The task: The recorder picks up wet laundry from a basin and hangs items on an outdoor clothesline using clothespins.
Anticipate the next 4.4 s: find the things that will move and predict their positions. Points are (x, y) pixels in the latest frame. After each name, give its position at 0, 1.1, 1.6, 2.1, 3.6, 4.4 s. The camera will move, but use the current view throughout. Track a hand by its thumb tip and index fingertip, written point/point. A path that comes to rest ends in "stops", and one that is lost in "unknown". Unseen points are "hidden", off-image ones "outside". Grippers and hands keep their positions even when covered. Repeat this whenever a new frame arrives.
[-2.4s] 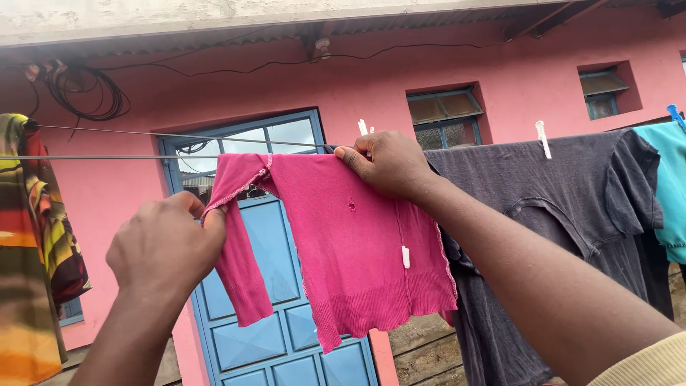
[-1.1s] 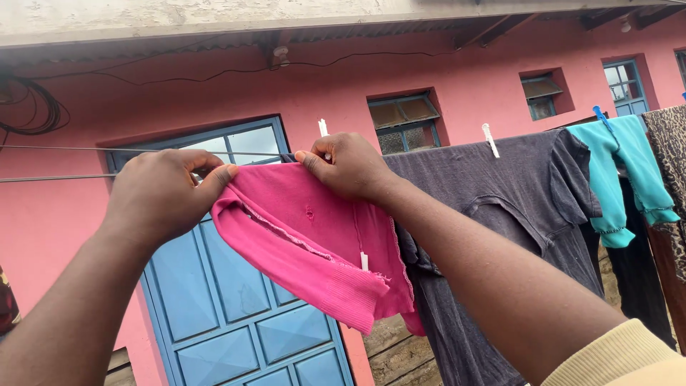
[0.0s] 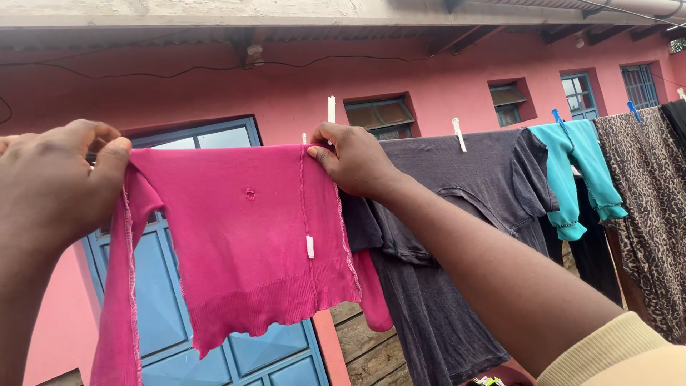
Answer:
pink long-sleeved top: (247, 236) (262, 224) (207, 234) (209, 237) (224, 236) (227, 240)
white clothespin: (331, 112) (368, 105) (371, 110) (311, 106) (310, 120) (281, 127)
left hand: (118, 143)/(110, 151) (172, 146)/(186, 150) (97, 150)/(106, 149) (65, 156)/(87, 165) (186, 153)/(188, 154) (195, 160)/(192, 160)
right hand: (310, 152)/(314, 147) (332, 129)/(339, 136) (333, 141)/(343, 131) (274, 147)/(284, 144) (282, 149)/(295, 155) (266, 127)/(256, 111)

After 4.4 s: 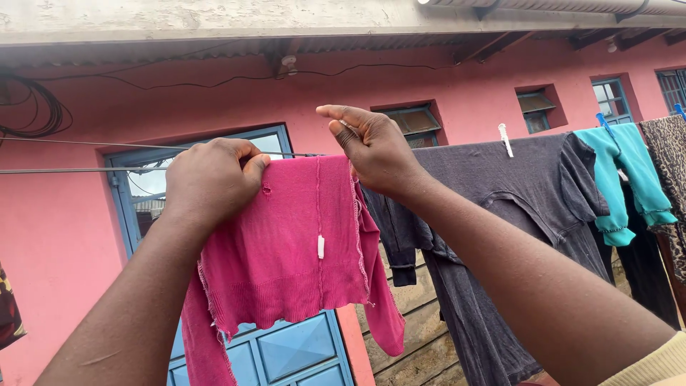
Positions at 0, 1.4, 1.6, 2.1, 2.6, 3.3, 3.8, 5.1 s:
pink long-sleeved top: (287, 238) (286, 252) (287, 253) (286, 258) (288, 261) (288, 255) (292, 241) hidden
white clothespin: (346, 127) (283, 145) (283, 147) (276, 163) (282, 181) (279, 156) (277, 137) hidden
left hand: (262, 159)/(255, 159) (267, 174)/(261, 170) (266, 174)/(262, 171) (266, 180)/(261, 179) (256, 180)/(262, 178) (256, 172)/(258, 175) (266, 163)/(267, 156) outside
right hand: (333, 125)/(321, 111) (272, 127)/(276, 143) (272, 130)/(276, 141) (266, 147)/(277, 159) (274, 155)/(281, 162) (273, 148)/(273, 147) (277, 146)/(277, 127) outside

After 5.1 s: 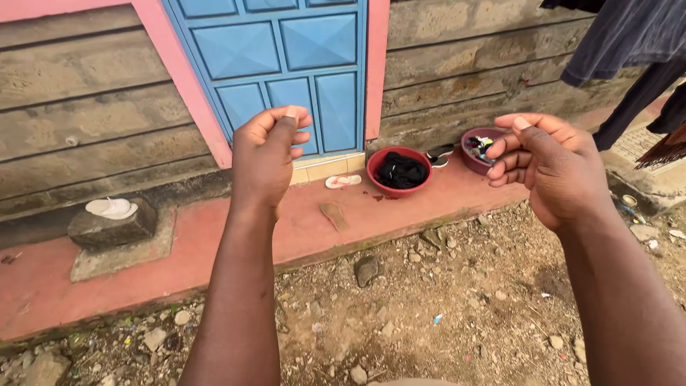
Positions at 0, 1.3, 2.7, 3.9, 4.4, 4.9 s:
left hand: (289, 105)/(304, 107) (179, 234)/(233, 238) (254, 92)/(280, 109) (341, 25)/(355, 45) (392, 20)/(403, 39) (427, 14)/(438, 32)
right hand: (524, 122)/(501, 121) (430, 252)/(391, 248) (412, 103)/(397, 118) (447, 62)/(436, 74) (493, 53)/(479, 64) (522, 51)/(508, 62)

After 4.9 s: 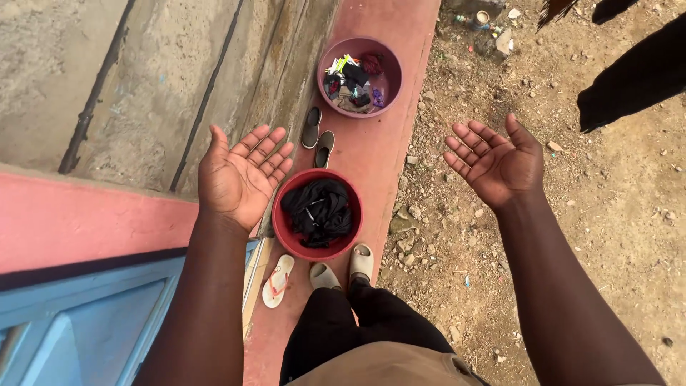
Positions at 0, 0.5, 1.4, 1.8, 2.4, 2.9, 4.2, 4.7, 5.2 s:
small beige garment: (345, 100) (345, 100) (345, 100) (345, 100) (345, 100) (359, 108) (354, 57) (361, 51) (363, 46)
left hand: (212, 125)/(267, 127) (238, 54)/(288, 67) outside outside (333, 23)/(344, 40) (357, 89)/(353, 90) (347, 42)/(350, 46) (358, 32)/(361, 30) (363, 53)/(358, 47)
right hand: (513, 116)/(472, 124) (526, 67)/(485, 75) outside outside (404, 9)/(398, 18) (383, 52)/(383, 59) (369, 73)/(361, 61) (362, 65)/(358, 64) (371, 33)/(363, 35)

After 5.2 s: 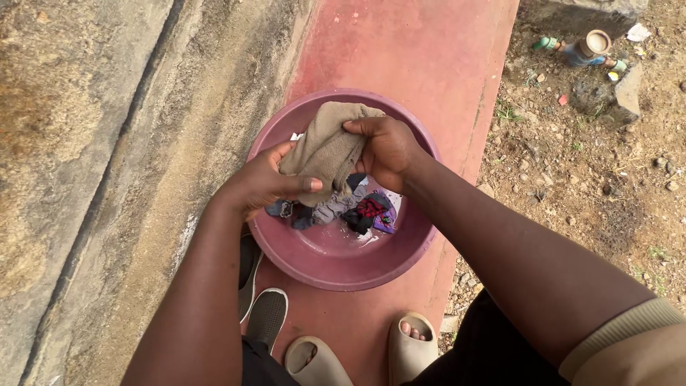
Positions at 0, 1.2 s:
left hand: (321, 184)/(317, 150) (317, 123)/(325, 116)
right hand: (347, 122)/(329, 122) (317, 194)/(307, 147)

